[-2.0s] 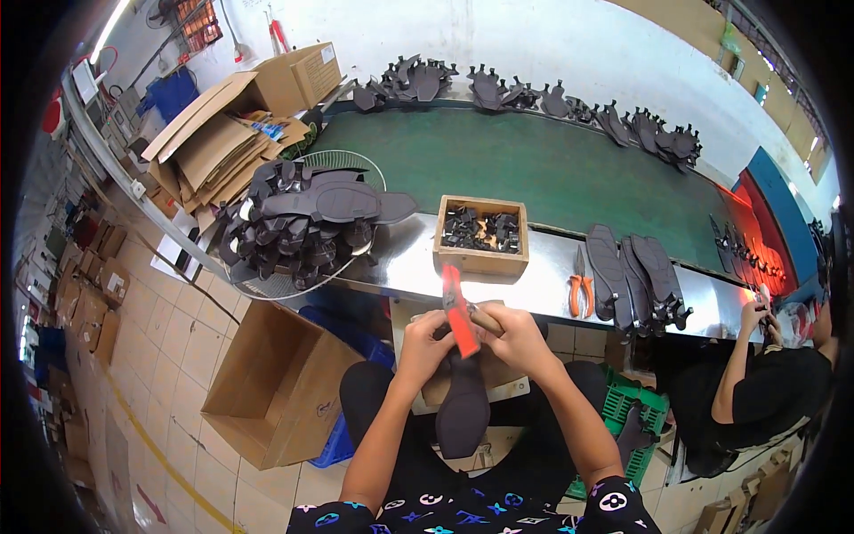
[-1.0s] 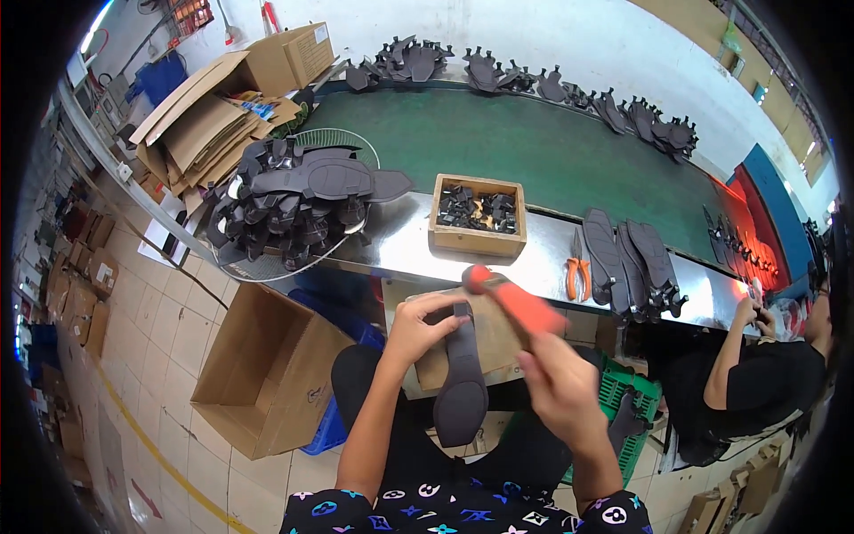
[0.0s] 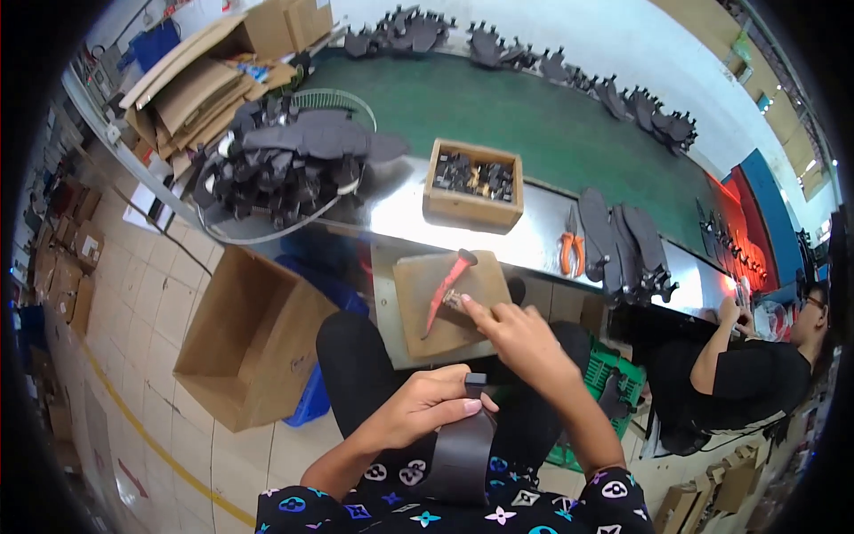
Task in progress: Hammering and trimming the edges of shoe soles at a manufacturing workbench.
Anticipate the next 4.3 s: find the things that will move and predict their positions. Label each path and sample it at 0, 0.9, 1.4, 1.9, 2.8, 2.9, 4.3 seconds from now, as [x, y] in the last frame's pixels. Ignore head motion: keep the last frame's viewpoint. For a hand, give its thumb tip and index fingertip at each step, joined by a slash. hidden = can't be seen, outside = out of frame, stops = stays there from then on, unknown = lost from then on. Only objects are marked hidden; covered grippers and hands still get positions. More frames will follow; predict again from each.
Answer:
red-headed hammer with wooden handle: [463, 304] [466, 318] [466, 318] [466, 318] [466, 318] [466, 318] [558, 404]
black heeled shoe sole: [463, 451] [465, 526] [478, 506] [478, 513] [657, 249] [650, 244] [650, 252]
black heeled shoe sole: [307, 136] [307, 136] [307, 136] [307, 136] [335, 119] [310, 104] [440, 326]
left hand: [476, 409]/[486, 403] [488, 504]/[497, 500] [508, 461]/[528, 477] [510, 468]/[522, 486] [249, 108]/[258, 109] [215, 88]/[222, 93] [452, 256]/[425, 216]
right hand: [489, 333]/[475, 301] [520, 499]/[503, 467] [537, 436]/[491, 436] [532, 447]/[494, 442] [647, 297]/[652, 292] [658, 278]/[665, 275] [556, 419]/[562, 426]

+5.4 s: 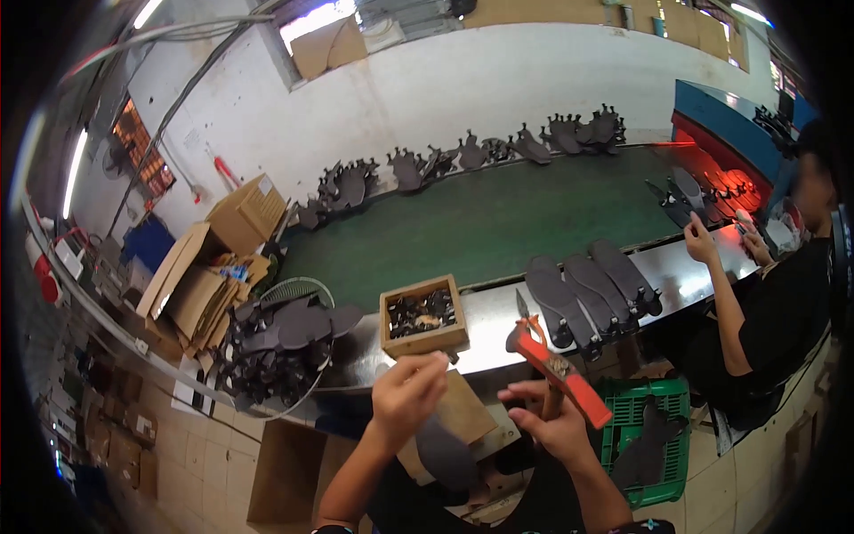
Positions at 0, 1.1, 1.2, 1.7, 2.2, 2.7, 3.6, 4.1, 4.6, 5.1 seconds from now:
red-headed hammer with wooden handle: [556, 380] [481, 391] [471, 393] [499, 415] [460, 359] [439, 408] [543, 412] [483, 411] [437, 439] [441, 440]
black heeled shoe sole: [440, 447] [440, 447] [440, 447] [440, 447] [451, 444] [463, 457] [459, 452] [465, 452] outside outside
small black heel tip: [451, 358] [439, 429] [442, 426] [451, 457] [427, 390] [427, 396] [427, 407] [438, 444] [453, 495] outside
left hand: [441, 370]/[443, 360] [451, 447]/[448, 445] [449, 439]/[447, 432] [450, 470]/[446, 469] [430, 397]/[424, 387] [432, 415]/[422, 401] [441, 428]/[389, 386] [445, 430]/[425, 396] [457, 517]/[475, 513] outside
right hand: [510, 415]/[513, 386] [442, 427]/[442, 426] [442, 421]/[442, 420] [454, 458]/[453, 451] [436, 391]/[434, 383] [444, 413]/[429, 401] [451, 440]/[435, 408] [467, 433]/[450, 402] [451, 464]/[431, 444] outside

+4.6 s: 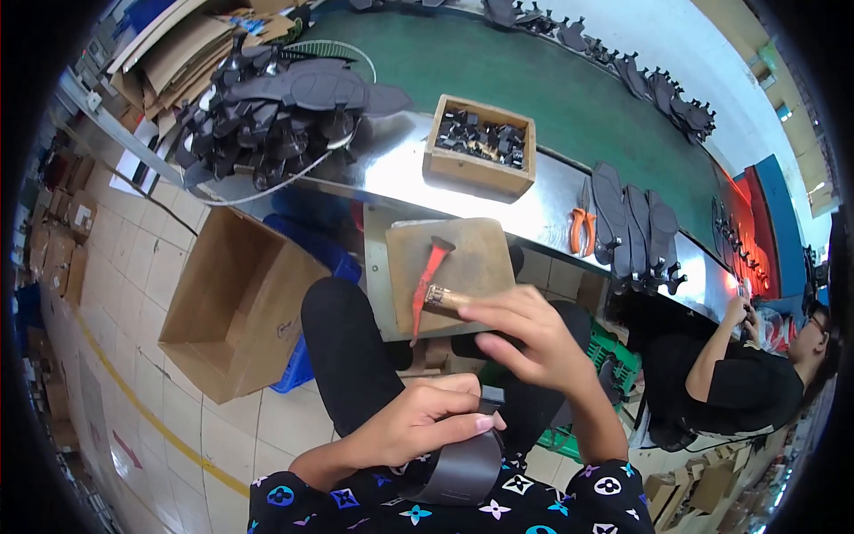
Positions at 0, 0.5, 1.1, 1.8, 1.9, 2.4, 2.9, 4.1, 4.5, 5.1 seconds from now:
red-headed hammer with wooden handle: [451, 300] [456, 303] [456, 303] [456, 303] [456, 303] [456, 303] [456, 303] [595, 418] [582, 357] [643, 347]
black heeled shoe sole: [460, 465] [447, 517] [442, 510] [458, 522] [462, 523] [610, 401] [662, 235] stops
small black heel tip: [491, 396] [510, 485] [497, 459] [502, 476] [506, 478] hidden hidden hidden hidden hidden
left hand: [483, 427]/[495, 423] [489, 502]/[490, 496] [487, 480]/[497, 500] [491, 500]/[504, 509] [492, 502]/[507, 505] [603, 434]/[624, 362] [562, 380]/[575, 344] [464, 176]/[453, 152] [461, 140]/[455, 133] [526, 356]/[549, 352]
right hand: [481, 346]/[467, 311] [522, 488]/[512, 463] [508, 471]/[485, 453] [517, 493]/[492, 469] [520, 496]/[493, 470] [614, 408]/[620, 394] [653, 271]/[672, 270] [566, 409]/[560, 409] [562, 350]/[550, 355] [574, 377]/[568, 342]

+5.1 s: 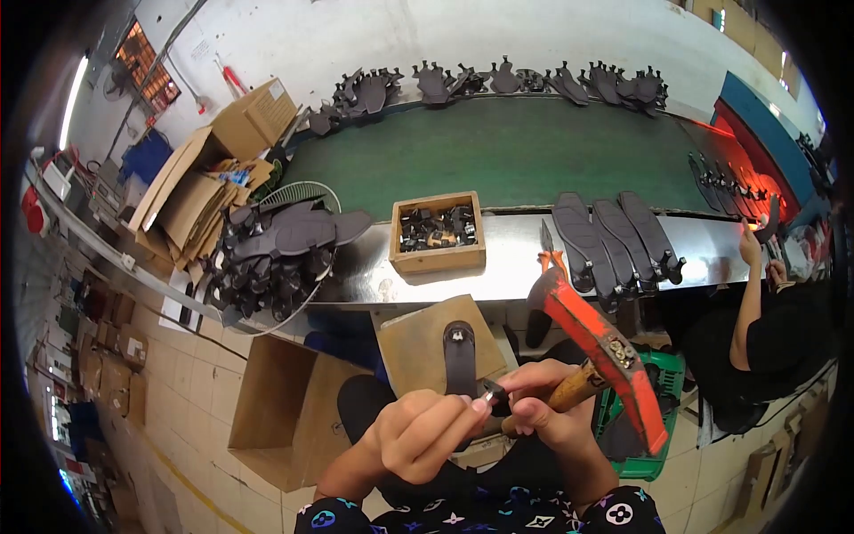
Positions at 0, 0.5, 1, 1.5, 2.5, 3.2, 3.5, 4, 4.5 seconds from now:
red-headed hammer with wooden handle: [596, 367] [523, 307] [465, 312] [460, 330] [583, 360] [445, 366] stops
black heeled shoe sole: [460, 374] [458, 392] [474, 391] [475, 395] [471, 388] [494, 524] outside outside [517, 487]
small black heel tip: [495, 396] [469, 329] hidden hidden [448, 328] [479, 457] [494, 511] [485, 519] hidden
left hand: [475, 404]/[474, 398] [474, 350]/[460, 327] [451, 339]/[450, 322] [455, 340]/[451, 320] [461, 357]/[415, 299] [473, 488]/[490, 480] outside/[491, 528] outside/[482, 533] [486, 492]/[499, 425]
right hand: [514, 414]/[503, 385] [477, 340]/[481, 331] [462, 331]/[461, 320] [475, 334]/[462, 320] [505, 391]/[501, 344] [462, 383]/[445, 353] [498, 519]/[477, 496] outside/[461, 513] [546, 443]/[535, 427]

